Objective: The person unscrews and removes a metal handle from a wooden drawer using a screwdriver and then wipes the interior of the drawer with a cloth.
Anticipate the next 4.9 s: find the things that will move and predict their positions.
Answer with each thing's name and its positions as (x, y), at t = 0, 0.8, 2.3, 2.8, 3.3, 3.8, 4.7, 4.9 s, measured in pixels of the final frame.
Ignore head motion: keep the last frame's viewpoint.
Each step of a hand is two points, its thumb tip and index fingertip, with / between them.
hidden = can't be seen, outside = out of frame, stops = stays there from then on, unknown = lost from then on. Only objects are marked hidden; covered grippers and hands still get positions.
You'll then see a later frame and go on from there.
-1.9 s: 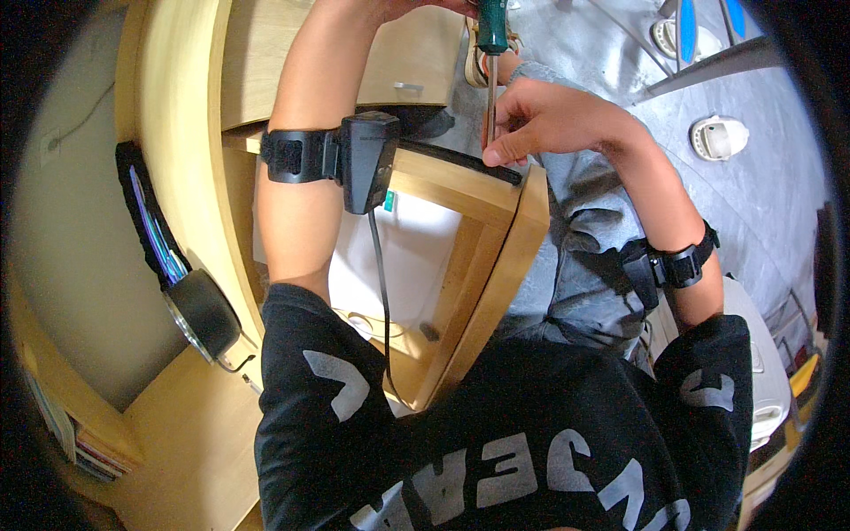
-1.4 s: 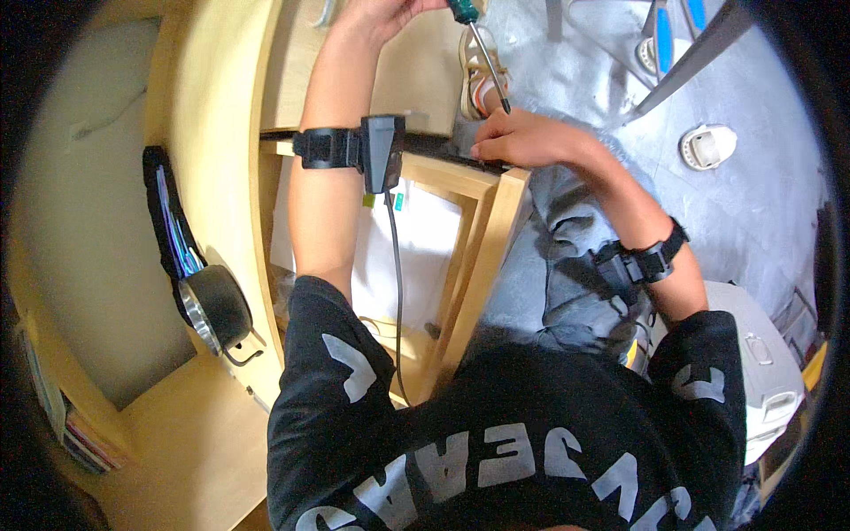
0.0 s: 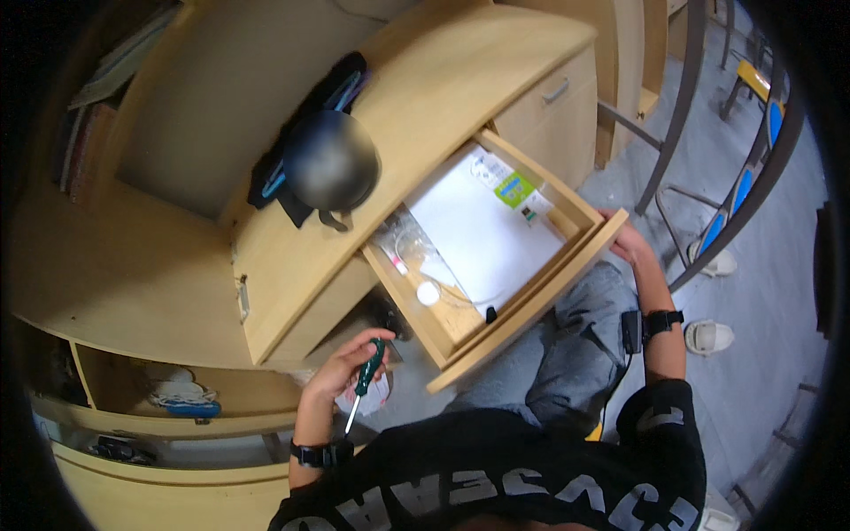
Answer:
green-handled screwdriver: (365, 377) (395, 391) (416, 395) stops
left hand: (376, 346)/(391, 336) (429, 369)/(434, 368) (446, 356)/(456, 366) (451, 355)/(457, 369) stops
right hand: (595, 215)/(584, 214) (594, 216)/(585, 217) (605, 207)/(597, 211) (609, 206)/(606, 212) (610, 212)/(598, 213) (618, 202)/(607, 205) (644, 187)/(638, 193) (635, 154)/(630, 165)

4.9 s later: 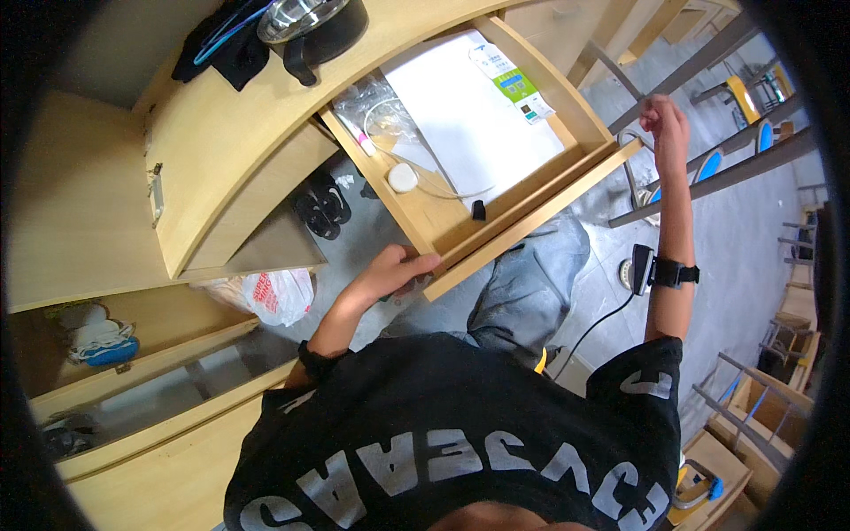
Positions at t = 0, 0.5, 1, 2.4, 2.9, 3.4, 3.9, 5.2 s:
green-handled screwdriver: (383, 293) (369, 291) (362, 279) (365, 305) (367, 289) (377, 286) (387, 296) (380, 292)
left hand: (436, 256)/(429, 273) (391, 248)/(393, 256) (321, 255)/(336, 260) (346, 259)/(355, 267) (332, 256)/(346, 261) (341, 283)/(347, 280) (370, 312)/(383, 294) (364, 307)/(376, 286)
right hand: (656, 99)/(647, 105) (575, 158)/(575, 151) (419, 323)/(416, 296) (478, 257)/(468, 246) (469, 274)/(453, 266) (405, 291)/(394, 288) (404, 285)/(395, 282) (403, 284)/(394, 279)

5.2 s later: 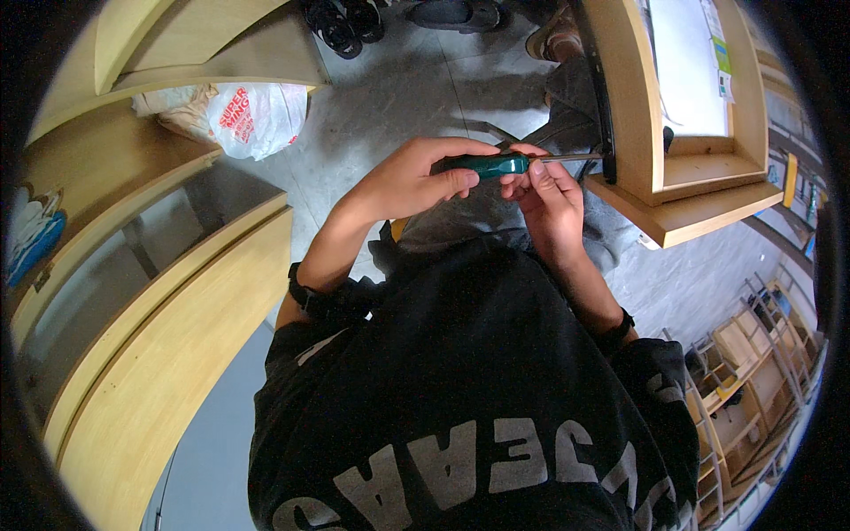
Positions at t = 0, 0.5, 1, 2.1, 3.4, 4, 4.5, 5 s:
green-handled screwdriver: (509, 163) (512, 151) (513, 152) (509, 146) (501, 149) (507, 137) (503, 139) (481, 177)
left hand: (477, 179)/(498, 150) (487, 170)/(479, 134) (500, 161)/(483, 157) (452, 121)/(441, 175) (450, 158)/(440, 151) (439, 115)/(423, 162) (433, 167)/(420, 183) (453, 195)/(457, 173)
right hand: (536, 162)/(514, 147) (531, 177)/(514, 167) (524, 179)/(508, 170) (540, 149)/(521, 125) (545, 145)/(524, 137) (542, 154)/(525, 127) (527, 126)/(508, 118) (541, 150)/(505, 159)

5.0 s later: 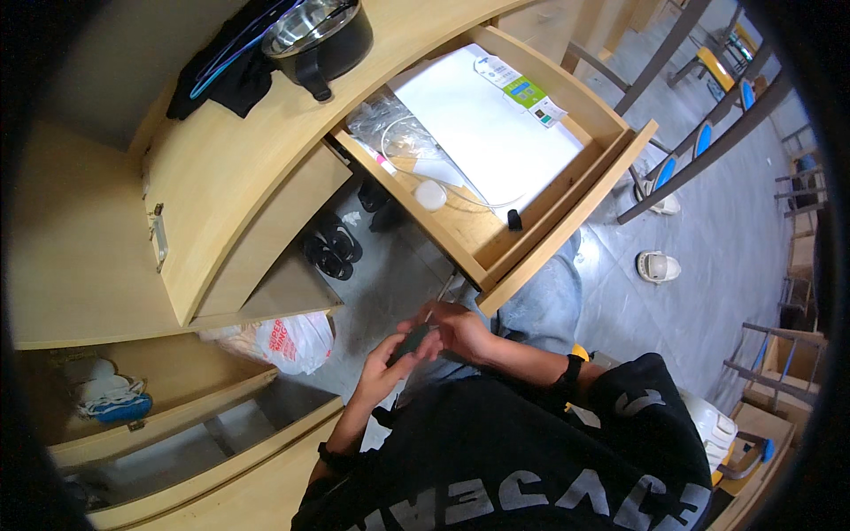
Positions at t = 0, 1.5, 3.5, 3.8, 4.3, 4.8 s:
green-handled screwdriver: (416, 337) (387, 327) (412, 318) (413, 312) (412, 313) (399, 320)
left hand: (408, 356)/(409, 341) (376, 342)/(383, 323) (402, 340)/(403, 313) (400, 338)/(393, 309) (391, 323)/(401, 327) (382, 339)/(374, 317)
right hand: (434, 300)/(420, 319) (443, 295)/(440, 270) (453, 288)/(438, 289) (452, 290)/(436, 294) (438, 314)/(427, 301) (407, 325)/(400, 312)

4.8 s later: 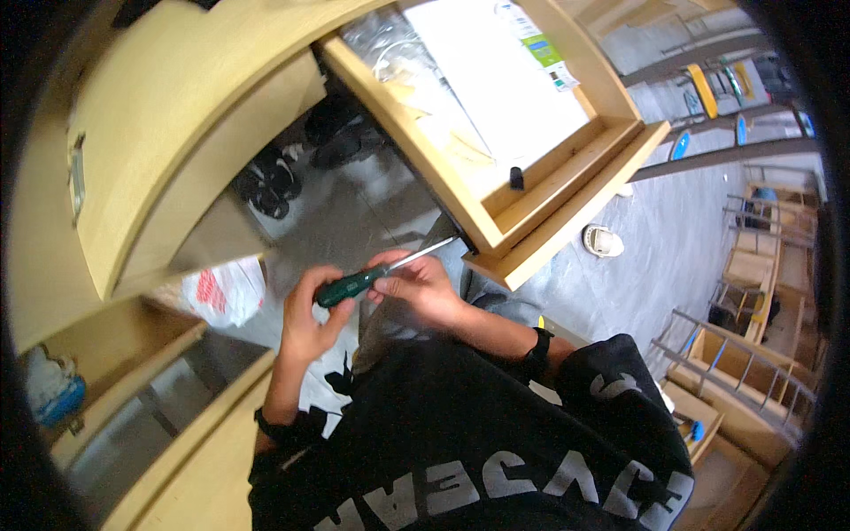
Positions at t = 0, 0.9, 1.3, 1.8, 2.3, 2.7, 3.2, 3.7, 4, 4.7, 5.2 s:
green-handled screwdriver: (368, 277) (349, 291) (344, 288) (349, 276) (348, 286) (350, 287) (351, 288) (349, 284) (352, 288) (349, 291) (356, 294)
left hand: (347, 300)/(336, 273) (324, 277)/(344, 303) (328, 309)/(321, 286) (305, 285)/(313, 269) (315, 282)/(329, 284) (325, 301)/(326, 291) (315, 286)/(334, 300) (299, 289)/(322, 319) (309, 293)/(325, 316) stops
right hand: (379, 284)/(370, 268) (366, 290)/(354, 277) (359, 286)/(347, 276) (361, 283)/(344, 262) (364, 278)/(353, 271) (370, 283)/(356, 270) (369, 285)/(357, 270) (371, 284)/(358, 264) (368, 293)/(354, 276) (367, 296)/(354, 277) (379, 298)/(361, 278)

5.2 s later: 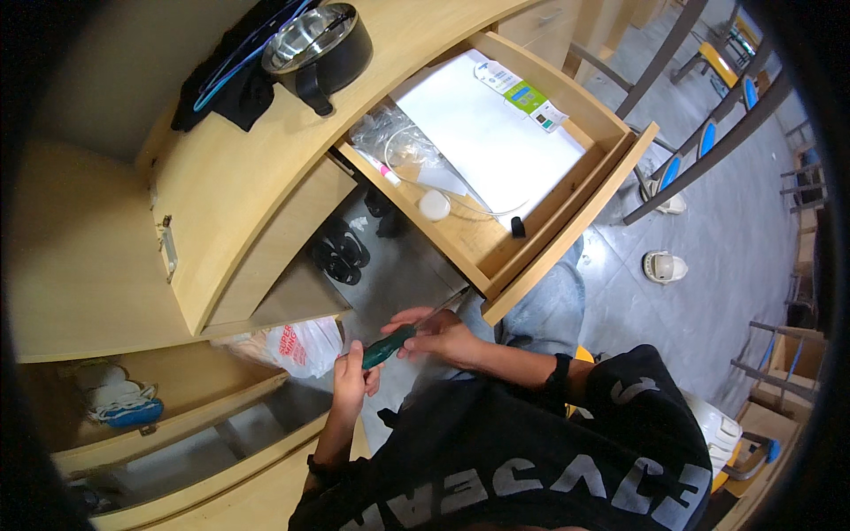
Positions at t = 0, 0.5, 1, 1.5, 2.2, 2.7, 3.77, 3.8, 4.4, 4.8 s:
green-handled screwdriver: (394, 340) (392, 337) (412, 329) (416, 334) (404, 330) (396, 336) (373, 342) (373, 342) (372, 340) (400, 335)
left hand: (358, 345)/(377, 362) (367, 351)/(373, 354) (388, 349)/(386, 343) (390, 346)/(395, 354) (378, 337)/(389, 340) (369, 342)/(379, 342) (350, 346)/(357, 351) (351, 347)/(357, 352) (346, 344)/(354, 345) (373, 347)/(377, 347)
right hand: (407, 341)/(397, 326) (408, 333)/(404, 318) (421, 327)/(416, 318) (476, 286)/(452, 278) (468, 287)/(450, 288) (455, 291)/(432, 289) (466, 284)/(446, 282) (466, 284)/(446, 282) (456, 289)/(444, 284) (457, 303)/(445, 292)

